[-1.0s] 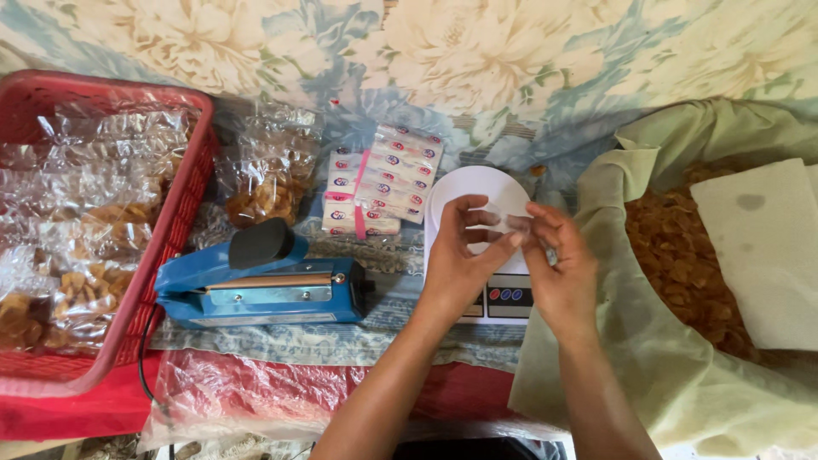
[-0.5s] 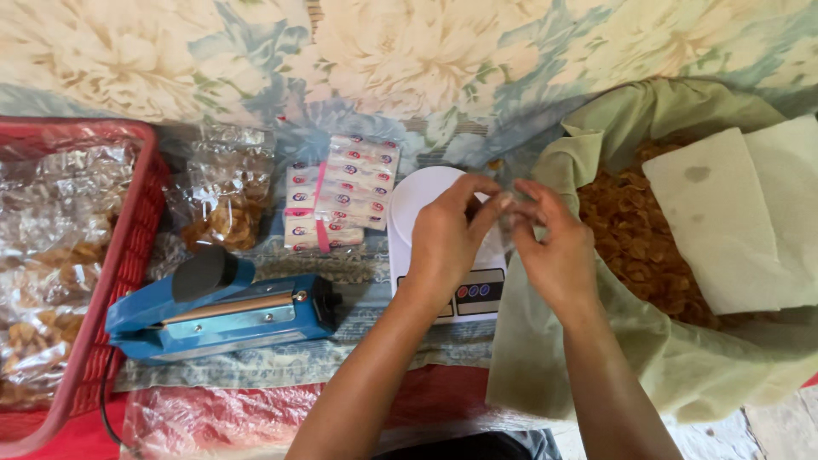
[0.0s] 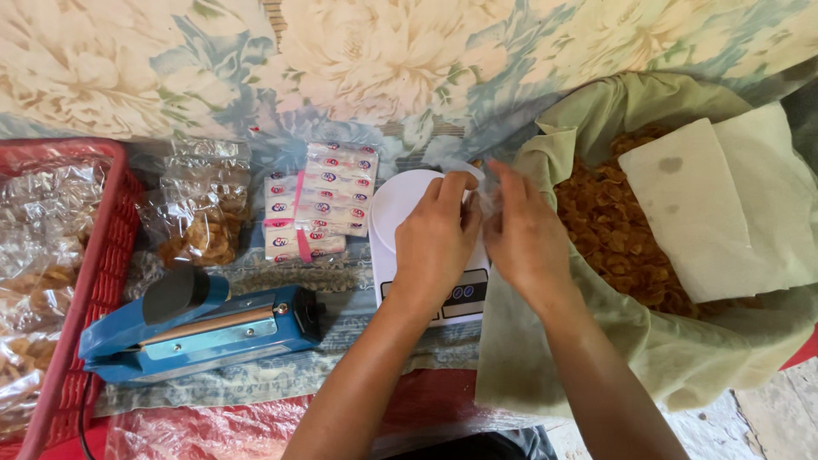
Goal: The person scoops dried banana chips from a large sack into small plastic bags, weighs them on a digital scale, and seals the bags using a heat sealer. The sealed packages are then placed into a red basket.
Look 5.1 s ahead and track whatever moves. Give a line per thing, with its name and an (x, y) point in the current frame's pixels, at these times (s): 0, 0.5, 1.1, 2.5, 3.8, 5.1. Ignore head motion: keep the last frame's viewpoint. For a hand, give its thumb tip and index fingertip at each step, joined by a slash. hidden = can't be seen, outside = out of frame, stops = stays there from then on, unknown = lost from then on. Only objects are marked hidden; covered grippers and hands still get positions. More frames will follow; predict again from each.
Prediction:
small clear plastic bag: (479, 195) (482, 201) (527, 181) (501, 193) (464, 224) (469, 220)
pinch of dried banana chips: hidden hidden hidden hidden (493, 193) (478, 227)
left hand: (475, 208)/(471, 187) (473, 197)/(476, 172) (518, 168)/(502, 166) (497, 168)/(488, 164) (468, 173)/(460, 170) (457, 180)/(452, 183)
right hand: (492, 214)/(493, 165) (482, 211)/(481, 165) (598, 142)/(590, 139) (668, 176)/(665, 171) (498, 197)/(498, 189) (627, 144)/(622, 138)

